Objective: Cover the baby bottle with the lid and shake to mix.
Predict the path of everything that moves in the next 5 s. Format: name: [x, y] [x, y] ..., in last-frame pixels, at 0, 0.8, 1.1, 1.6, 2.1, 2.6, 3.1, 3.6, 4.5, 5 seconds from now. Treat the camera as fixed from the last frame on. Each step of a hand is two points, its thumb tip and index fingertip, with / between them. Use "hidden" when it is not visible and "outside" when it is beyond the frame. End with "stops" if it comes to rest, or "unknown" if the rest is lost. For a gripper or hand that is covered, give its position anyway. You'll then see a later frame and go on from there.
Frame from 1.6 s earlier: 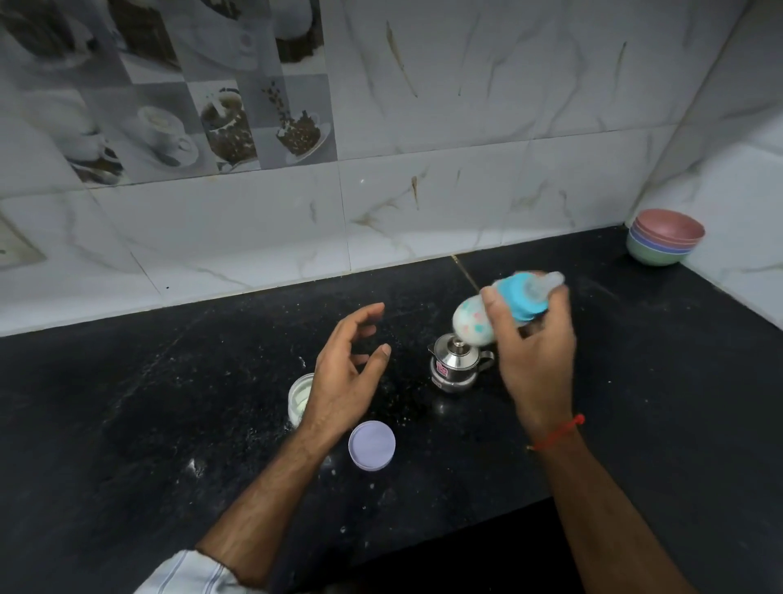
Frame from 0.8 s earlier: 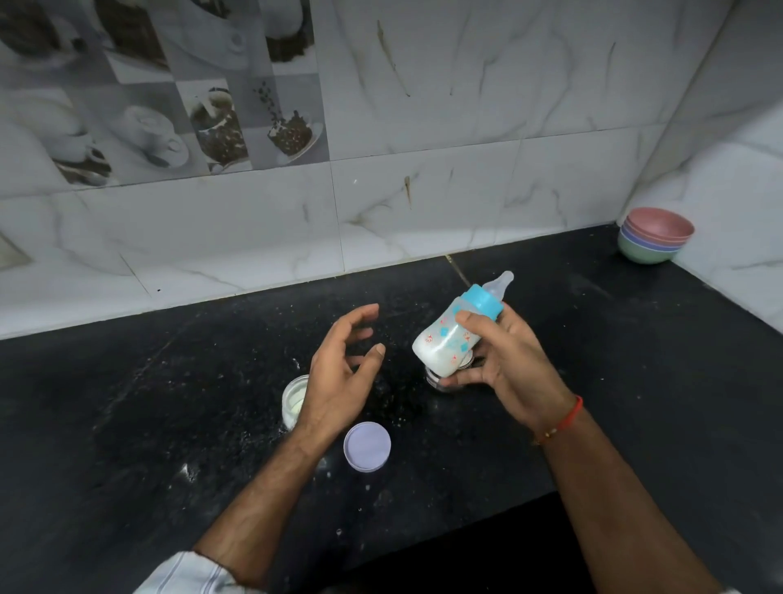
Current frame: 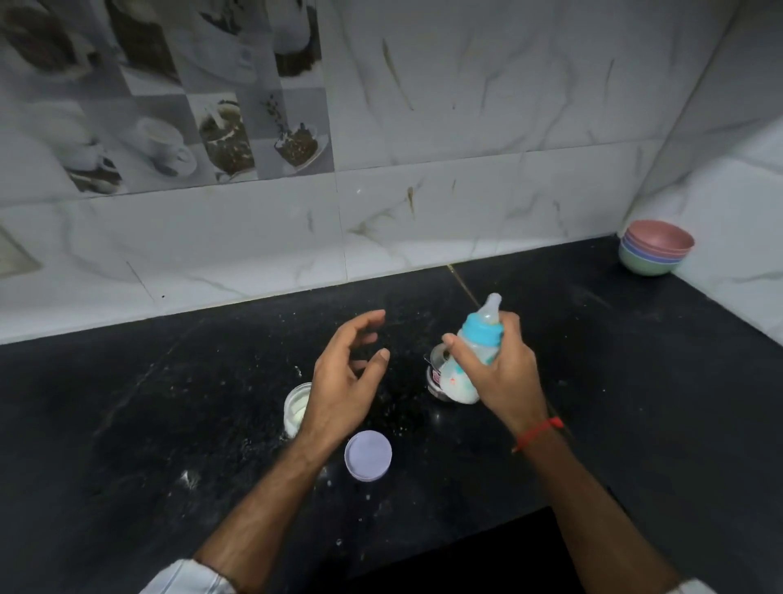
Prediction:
baby bottle with blue collar: [473, 352] [462, 336] [519, 281] [455, 357] [470, 334] [523, 296] [507, 311] [461, 348] [445, 309] [505, 276]
left hand: [383, 352]/[381, 313] [381, 353]/[382, 317] [378, 350]/[379, 314] [380, 347]/[379, 308] [381, 346]/[382, 310] [374, 349]/[373, 312] [376, 351]/[375, 314] [376, 349]/[374, 312] [396, 312]/[444, 339] [335, 304]/[379, 307]
right hand: [444, 337]/[479, 322] [440, 332]/[472, 291] [476, 289]/[532, 253] [434, 357]/[462, 327] [476, 297]/[461, 305] [481, 301]/[529, 273] [466, 321]/[522, 290] [438, 348]/[468, 316] [442, 291]/[444, 278] [487, 271]/[521, 259]

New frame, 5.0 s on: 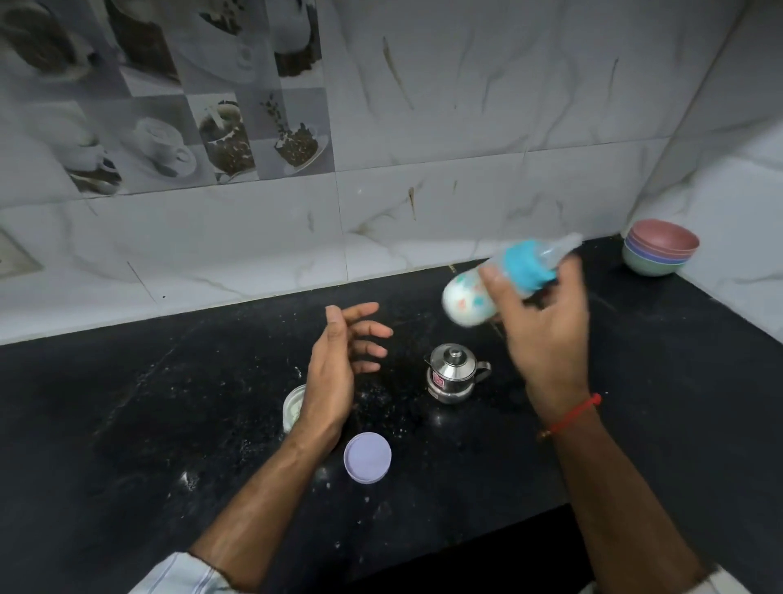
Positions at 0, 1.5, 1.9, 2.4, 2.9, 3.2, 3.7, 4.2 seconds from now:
baby bottle with blue collar: [504, 279] [448, 313] [503, 268] [463, 325] [465, 326] [450, 313] [451, 303] [468, 308]
left hand: [333, 307]/[378, 310] [394, 321]/[451, 347] [364, 311]/[394, 310] [354, 315]/[381, 307] [387, 324]/[410, 318] [410, 316]/[433, 338] [400, 317]/[456, 352] [365, 319]/[380, 302]
right hand: [486, 273]/[521, 261] [457, 285]/[446, 278] [479, 265]/[520, 233] [454, 309]/[480, 292] [463, 304]/[475, 298] [458, 281]/[450, 278] [455, 279]/[449, 270] [457, 304]/[481, 277]

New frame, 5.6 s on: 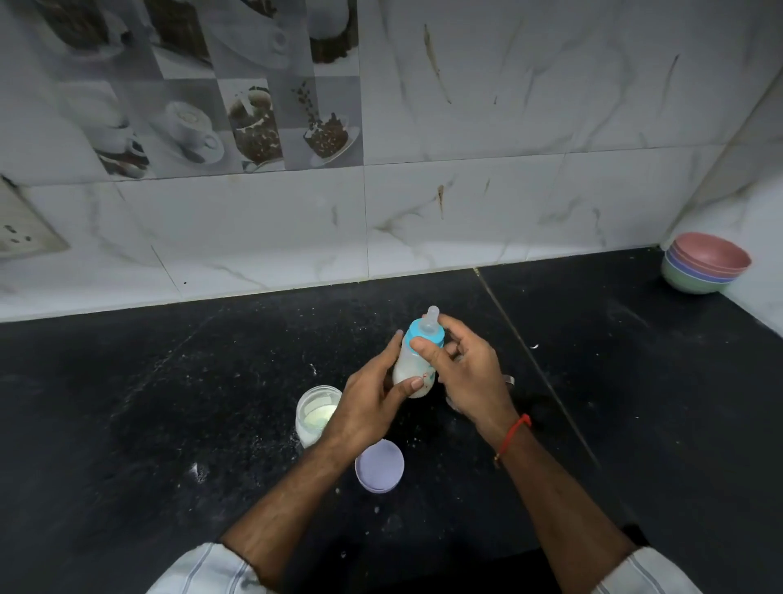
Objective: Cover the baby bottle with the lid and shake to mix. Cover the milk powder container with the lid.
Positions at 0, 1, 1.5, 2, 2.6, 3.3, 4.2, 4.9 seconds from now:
baby bottle with blue collar: [420, 355] [388, 361] stops
glass jar of milk powder: [318, 415] [322, 414] [326, 415] [341, 401] [340, 418] [342, 431] [345, 427] [346, 456]
round lavender lid: [379, 465] [379, 465] [398, 415] [359, 369] [363, 383] [366, 377] [379, 380] [382, 423]
left hand: [423, 377]/[404, 327] [344, 430]/[301, 369] [358, 450]/[329, 385] [378, 421]/[351, 350] [381, 437]/[352, 356] [386, 442]/[329, 343] [391, 450]/[375, 365] [382, 479]/[377, 389]
right hand: [414, 337]/[425, 316] [354, 470]/[376, 402] [380, 432]/[396, 391] [347, 393]/[364, 365] [354, 411]/[365, 379] [405, 398]/[412, 357] [348, 382]/[381, 363] [356, 442]/[360, 384]

